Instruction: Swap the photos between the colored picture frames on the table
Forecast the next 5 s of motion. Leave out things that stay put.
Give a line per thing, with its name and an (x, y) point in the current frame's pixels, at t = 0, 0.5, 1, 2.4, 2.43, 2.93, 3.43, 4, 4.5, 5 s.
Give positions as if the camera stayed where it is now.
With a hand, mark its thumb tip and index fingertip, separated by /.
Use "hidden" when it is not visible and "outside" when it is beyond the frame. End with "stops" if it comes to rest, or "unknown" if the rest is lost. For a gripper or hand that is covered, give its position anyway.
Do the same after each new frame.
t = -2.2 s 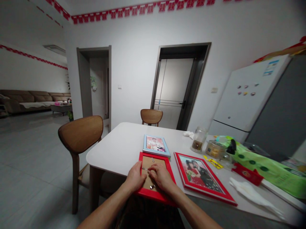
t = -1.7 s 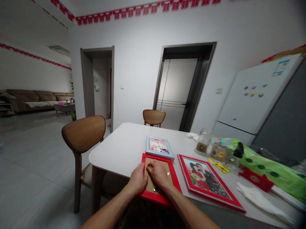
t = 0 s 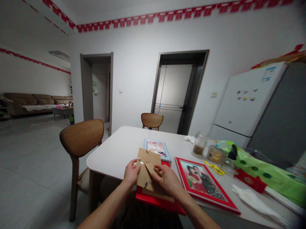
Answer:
brown backing board with clips: (151, 171) (123, 168) stops
purple wedding photo with cream card back: hidden (157, 181) (157, 180) (140, 176) (140, 176) (140, 175) (140, 166) (158, 167) (162, 181) (162, 181)
left hand: (139, 167)/(139, 160) (115, 164)/(115, 160) (142, 176)/(142, 163) (129, 180)/(130, 171) (130, 181)/(131, 171) (137, 195)/(146, 179) (135, 177)/(141, 169) (151, 172)/(149, 165) (154, 198)/(152, 181) (160, 212)/(154, 186)
right hand: (156, 172)/(155, 167) (173, 183)/(171, 175) unknown

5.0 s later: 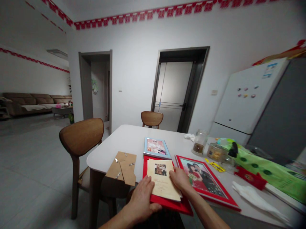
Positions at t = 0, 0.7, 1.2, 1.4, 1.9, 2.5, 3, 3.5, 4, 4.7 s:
brown backing board with clips: (122, 167) (122, 167) (121, 166) (122, 165) (144, 167) (160, 177) (161, 176) (160, 177) (159, 177) (158, 177)
left hand: (160, 208)/(154, 183) (160, 206)/(161, 192) (125, 189)/(130, 170) (112, 179)/(117, 167) (140, 181)/(141, 170) (159, 199)/(157, 186) (161, 204)/(157, 186) (161, 206)/(156, 188) (160, 206)/(156, 188) (158, 206)/(154, 189)

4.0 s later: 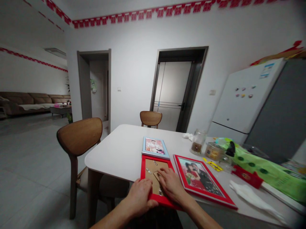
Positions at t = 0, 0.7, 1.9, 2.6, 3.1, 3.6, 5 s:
red picture frame: (159, 179) (157, 179) (172, 162) (205, 173) (201, 173) stops
purple wedding photo with cream card back: hidden hidden hidden (205, 172) (200, 171) stops
light blue picture frame: (155, 147) (155, 147) (155, 147) (155, 147) (155, 147) (155, 149) (154, 176)
left hand: (158, 205)/(154, 187) (156, 205)/(153, 188) (169, 178)/(169, 171) (191, 183)/(187, 169) (170, 170)/(164, 162) unknown
right hand: (160, 175)/(157, 172) (152, 172)/(147, 168) (169, 176)/(162, 172) (217, 174)/(216, 173) (192, 163)/(190, 158) (155, 158)/(152, 156) (169, 180)/(165, 172)

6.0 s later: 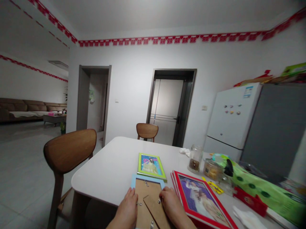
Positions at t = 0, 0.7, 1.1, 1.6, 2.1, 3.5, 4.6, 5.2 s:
light blue picture frame: (150, 203) (155, 210) (155, 213) (155, 213) (154, 214) (155, 213) (154, 207) (154, 205)
brown backing board with clips: (150, 204) (151, 207) (150, 211) (151, 211) (151, 213) (150, 202) (110, 193) (110, 193)
pink wedding photo with cream card back: hidden hidden hidden hidden hidden hidden (153, 205) (149, 188)
left hand: (136, 207)/(138, 195) (136, 208)/(139, 194) (136, 210)/(137, 192) (136, 211)/(137, 191) (136, 210)/(139, 191) (141, 195)/(141, 194) (136, 204)/(136, 187) (149, 208)/(156, 192)

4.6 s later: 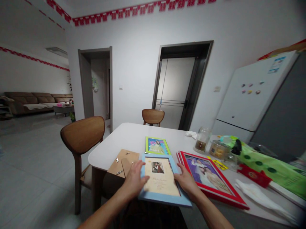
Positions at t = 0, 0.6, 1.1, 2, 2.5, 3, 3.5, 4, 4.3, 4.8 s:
pink wedding photo with cream card back: (161, 176) (157, 163) (137, 169) (138, 162) (157, 167) (161, 174) (159, 174) (160, 175) stops
left hand: (145, 176)/(145, 163) (157, 178)/(163, 166) (127, 173)/(126, 165) (134, 172)/(138, 165) (149, 169)/(147, 164) (154, 194)/(150, 177) (154, 192)/(155, 184) (149, 188)/(152, 182) (117, 179)/(120, 164) (120, 172)/(122, 164)
right hand: (175, 173)/(177, 163) (171, 169)/(177, 161) (175, 179)/(174, 176) (167, 178)/(166, 171) (166, 168)/(163, 161) (171, 169)/(168, 163) (168, 169)/(167, 161) (167, 175)/(165, 174) (139, 173)/(139, 166) (134, 173)/(133, 162)

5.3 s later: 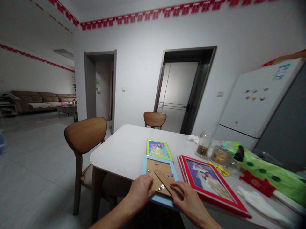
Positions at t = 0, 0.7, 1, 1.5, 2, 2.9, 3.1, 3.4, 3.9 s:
light blue picture frame: (161, 179) (161, 178) (161, 178) (161, 178) (161, 178) (155, 180) stops
brown backing board with clips: (160, 177) (160, 177) (160, 176) (160, 177) (159, 177) (156, 179) stops
left hand: (152, 190)/(154, 185) (155, 204)/(154, 188) (155, 203)/(153, 191) (154, 205)/(152, 191) (153, 205)/(152, 191) (150, 208)/(149, 191) (149, 207)/(149, 191) stops
right hand: (175, 195)/(169, 186) (162, 199)/(157, 191) (162, 203)/(157, 192) (167, 176)/(169, 180) (152, 177)/(149, 175) (153, 164)/(154, 166) (152, 164)/(154, 166) (152, 162)/(155, 163) (153, 160)/(156, 163)

